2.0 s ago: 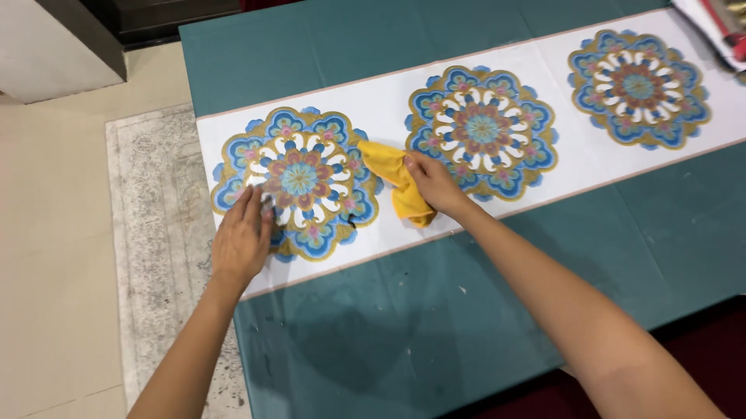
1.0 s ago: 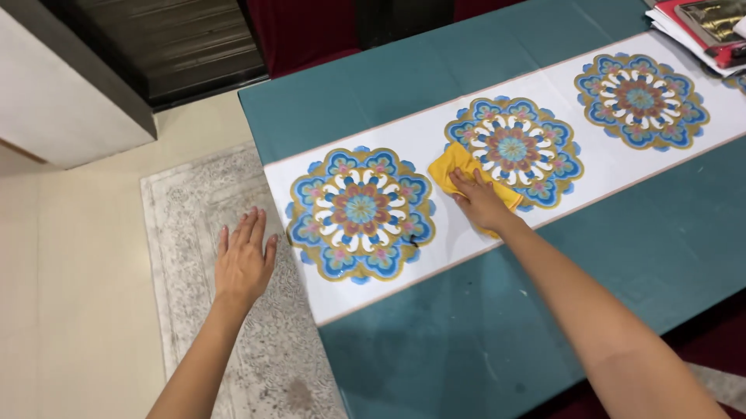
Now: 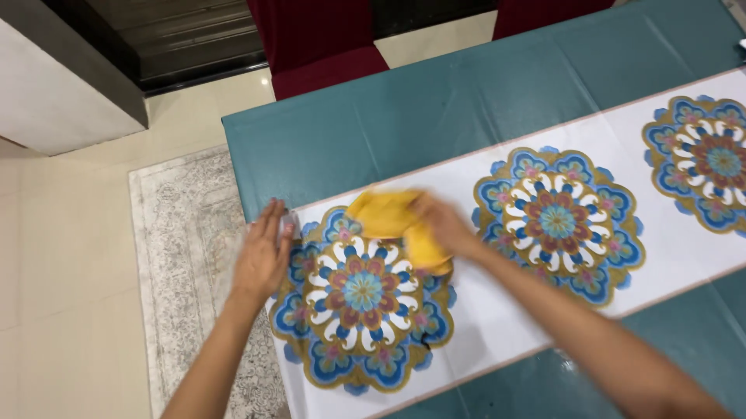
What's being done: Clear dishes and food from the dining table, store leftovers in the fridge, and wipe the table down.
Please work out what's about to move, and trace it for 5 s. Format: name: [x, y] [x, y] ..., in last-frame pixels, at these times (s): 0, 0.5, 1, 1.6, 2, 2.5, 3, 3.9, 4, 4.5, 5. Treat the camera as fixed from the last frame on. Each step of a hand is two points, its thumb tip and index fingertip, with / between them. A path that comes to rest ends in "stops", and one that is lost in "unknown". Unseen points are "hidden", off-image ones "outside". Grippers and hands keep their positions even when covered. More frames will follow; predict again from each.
yellow cleaning cloth: [400, 223] [362, 175] [443, 136] [632, 136] [425, 116] [357, 271] [324, 263] [435, 208] [453, 197] [458, 255] [468, 282]
left hand: [291, 225]/[278, 198] [296, 222]/[291, 200] [349, 202]/[346, 180] [438, 160]/[430, 135] [334, 199]/[322, 172] [271, 255]/[255, 228] [271, 270]/[257, 243] [312, 300]/[303, 267] [318, 302]/[308, 269] [352, 317]/[343, 280] [400, 324]/[387, 287]
right hand: [427, 215]/[418, 213] [378, 200]/[370, 165] [450, 166]/[448, 144] [613, 154]/[638, 135] [436, 136]/[428, 110] [367, 254]/[341, 262] [354, 262]/[326, 253] [449, 205]/[437, 199] [462, 201]/[451, 189] [477, 246]/[459, 238] [483, 277]/[465, 265]

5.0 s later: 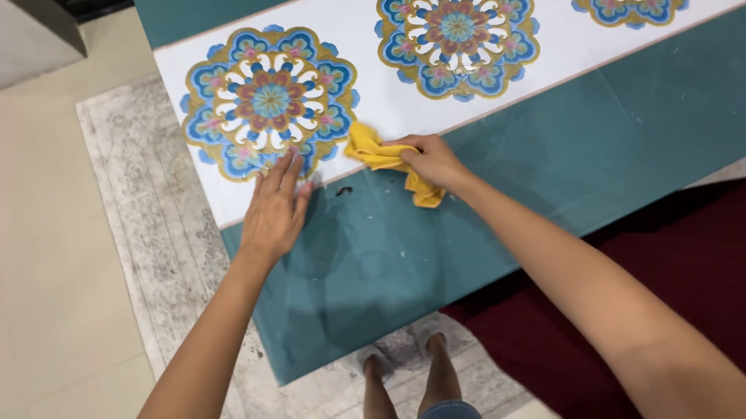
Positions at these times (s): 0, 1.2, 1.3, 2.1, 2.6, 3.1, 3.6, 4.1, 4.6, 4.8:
yellow cleaning cloth: [390, 159] [471, 142] [459, 143] [391, 123] [351, 147] [351, 148] [319, 176] [289, 180] [234, 211] [242, 169]
left hand: [310, 186]/[298, 156] [303, 209]/[271, 187] [290, 222]/[256, 204] [211, 247]/[229, 233] [225, 237]/[204, 210] [223, 236]/[204, 208] [192, 240]/[203, 219] [197, 245]/[206, 224] [203, 245]/[213, 225] [196, 250]/[212, 228]
right hand: [404, 153]/[387, 144] [473, 138]/[471, 126] [463, 153]/[462, 134] [392, 138]/[403, 109] [374, 162]/[367, 138] [368, 172]/[367, 135] [328, 171]/[314, 153] [288, 166]/[272, 150] [260, 190]/[244, 193] [247, 165]/[231, 167]

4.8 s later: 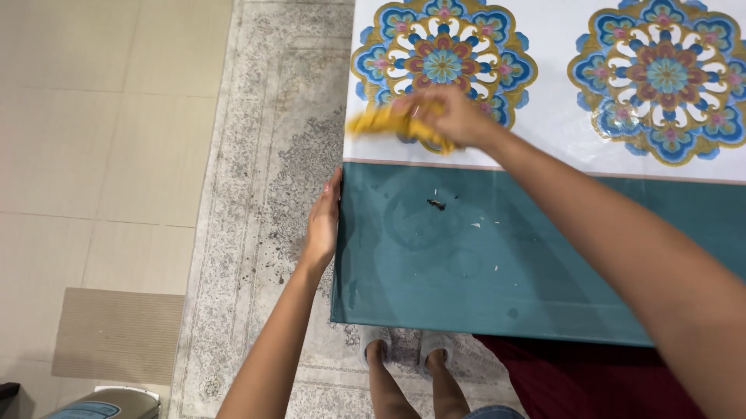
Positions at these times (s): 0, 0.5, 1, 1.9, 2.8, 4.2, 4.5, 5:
yellow cleaning cloth: [399, 126] [389, 199] [390, 194] [485, 158] [414, 191] [378, 164] [311, 193] [431, 183]
small dark food scrap: [436, 204] [436, 204] [436, 204] [436, 204] hidden [326, 209] [330, 207] [334, 216]
left hand: [326, 181]/[338, 167] [308, 183]/[327, 169] [317, 182]/[327, 165] [330, 185]/[336, 169] [314, 185]/[335, 171] [293, 195]/[321, 178] [295, 196]/[321, 181] [296, 202]/[324, 182]
right hand: [405, 123]/[390, 119] [396, 184]/[384, 181] [402, 187]/[390, 182] [486, 185]/[500, 157] [446, 212]/[445, 206] [384, 180]/[387, 170] [334, 219]/[333, 202] [430, 207]/[436, 201]

